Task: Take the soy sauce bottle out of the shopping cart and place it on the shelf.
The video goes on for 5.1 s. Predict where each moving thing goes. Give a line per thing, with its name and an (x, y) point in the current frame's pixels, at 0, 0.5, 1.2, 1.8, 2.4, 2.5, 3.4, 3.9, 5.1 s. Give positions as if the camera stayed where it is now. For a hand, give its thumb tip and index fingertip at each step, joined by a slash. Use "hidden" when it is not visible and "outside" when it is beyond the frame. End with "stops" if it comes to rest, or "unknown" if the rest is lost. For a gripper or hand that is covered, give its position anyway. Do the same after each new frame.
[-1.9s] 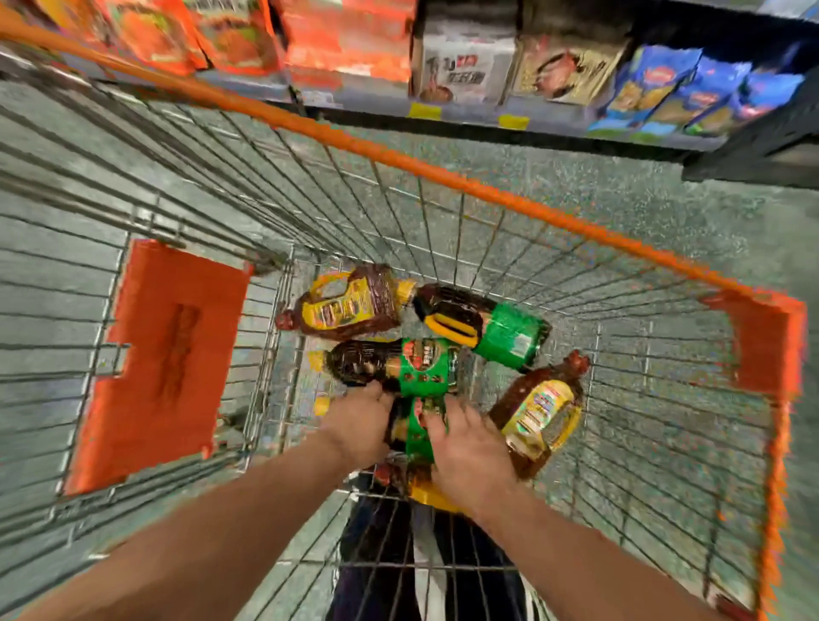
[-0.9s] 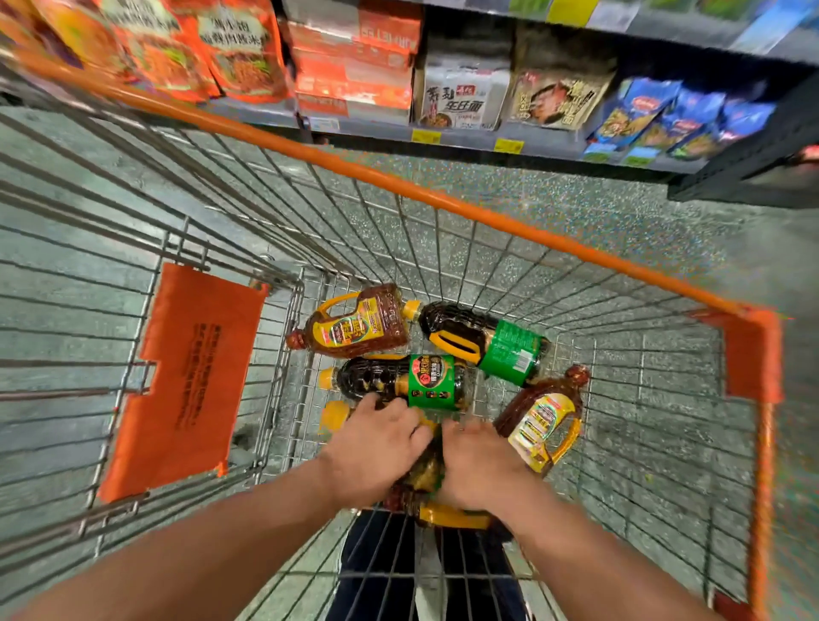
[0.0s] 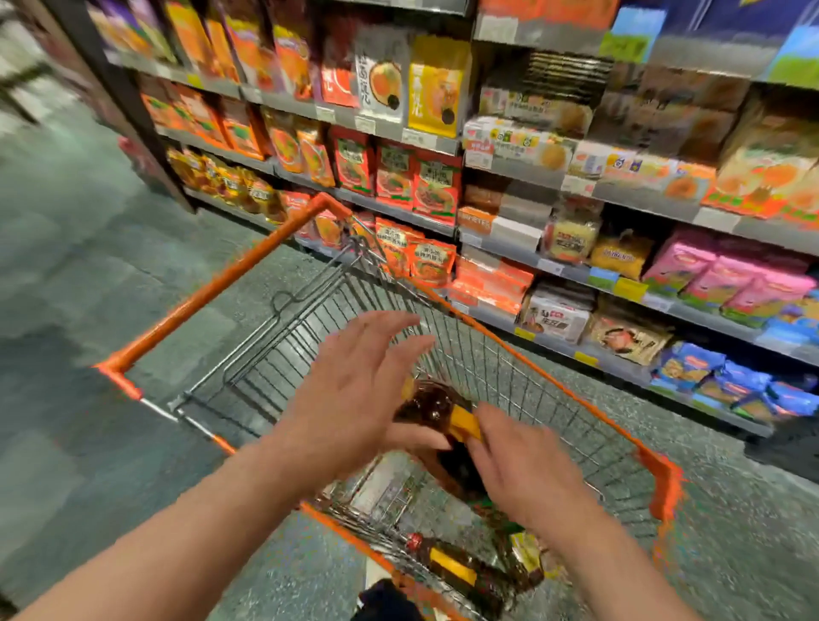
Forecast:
dark soy sauce bottle with yellow cap and green label: (450, 442) outside hidden hidden hidden hidden hidden hidden hidden
left hand: (445, 427)/(420, 349) (281, 597)/(205, 571) unknown
right hand: (463, 433)/(469, 427) (323, 582)/(322, 539) unknown

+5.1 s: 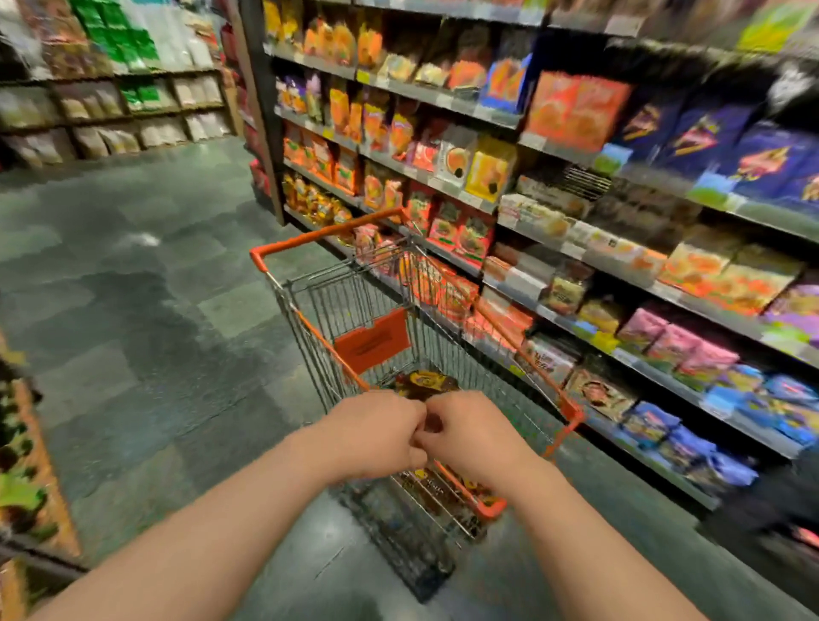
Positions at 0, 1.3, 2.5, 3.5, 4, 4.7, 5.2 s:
dark soy sauce bottle with yellow cap and green label: hidden (425, 340) (421, 414) (431, 373) (392, 256) (238, 272) outside
left hand: (427, 449)/(413, 430) (421, 322)/(414, 316) (400, 400)/(403, 401) (429, 355)/(432, 347) (410, 231)/(400, 230) (237, 218)/(199, 234) outside
right hand: (422, 433)/(442, 436) (452, 326)/(453, 333) (439, 399)/(443, 410) (441, 379)/(441, 380) (413, 259)/(414, 257) (245, 263)/(250, 257) outside

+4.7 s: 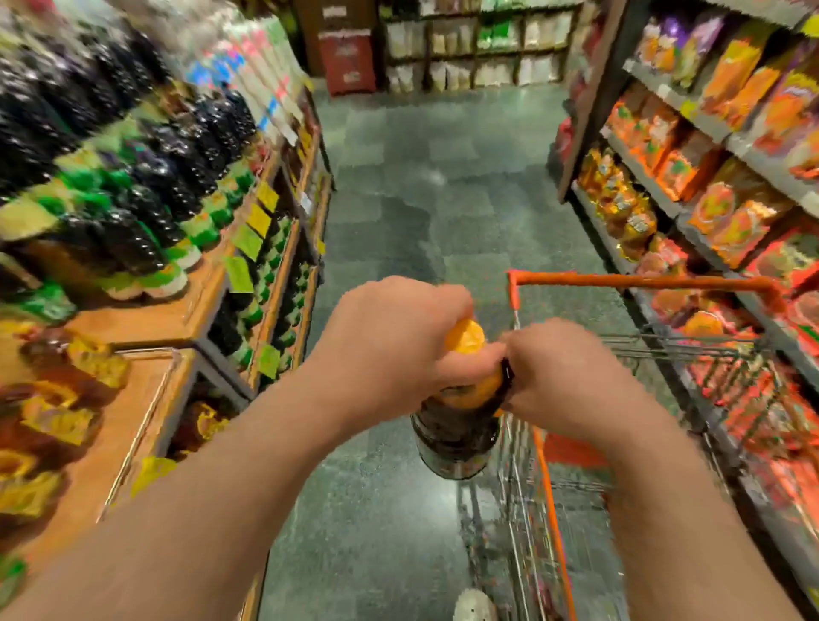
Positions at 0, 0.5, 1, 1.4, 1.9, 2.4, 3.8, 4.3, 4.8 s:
dark soy sauce bottle with yellow cap and green label: (458, 412) outside outside outside outside outside stops
left hand: (498, 351)/(436, 328) outside outside outside outside outside outside/(666, 579) (762, 558)/(745, 533) (692, 593)/(735, 586)
right hand: (479, 377)/(491, 372) outside outside outside outside outside outside outside outside

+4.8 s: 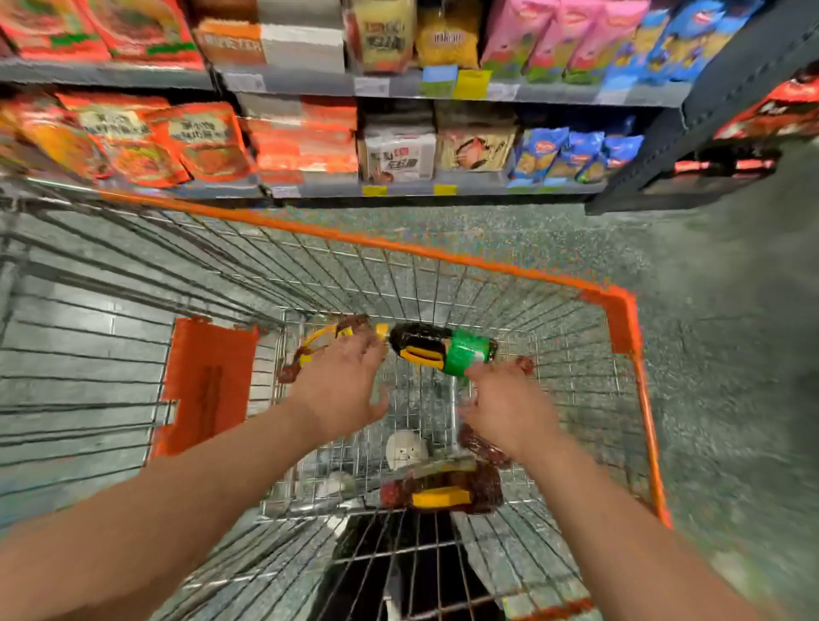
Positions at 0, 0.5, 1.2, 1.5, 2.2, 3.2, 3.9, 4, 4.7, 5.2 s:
dark soy sauce bottle with yellow cap and green label: (439, 348) (432, 354) (450, 368) (449, 389) (288, 498) hidden hidden hidden hidden hidden
left hand: (392, 398)/(382, 340) (398, 370)/(398, 315) (405, 370)/(393, 361) (456, 385)/(426, 374) unknown
right hand: (457, 397)/(466, 368) (432, 363)/(430, 318) (469, 379)/(454, 339) (478, 441)/(474, 402) unknown

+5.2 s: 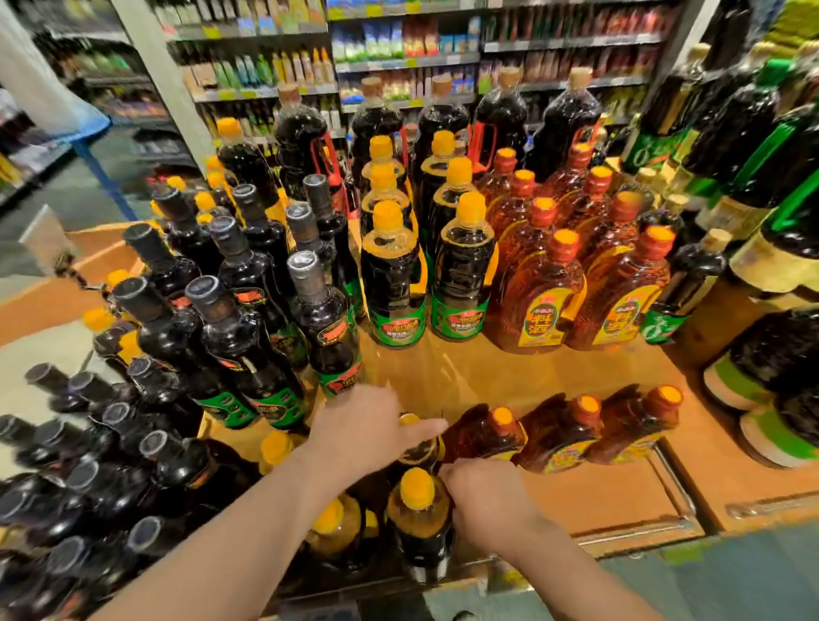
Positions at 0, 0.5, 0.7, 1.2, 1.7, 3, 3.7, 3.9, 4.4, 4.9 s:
dark soy sauce bottle with yellow cap and green label: (417, 448) (411, 449) (381, 459) (372, 464) hidden hidden hidden hidden hidden hidden
left hand: (443, 430)/(382, 417) (418, 439)/(385, 432) (390, 445)/(353, 440) (381, 448)/(343, 441) (502, 461)/(466, 430) unknown
right hand: (462, 492)/(452, 491) (459, 493)/(456, 493) (452, 491)/(455, 489) (456, 501)/(443, 490) (490, 497)/(494, 476) unknown

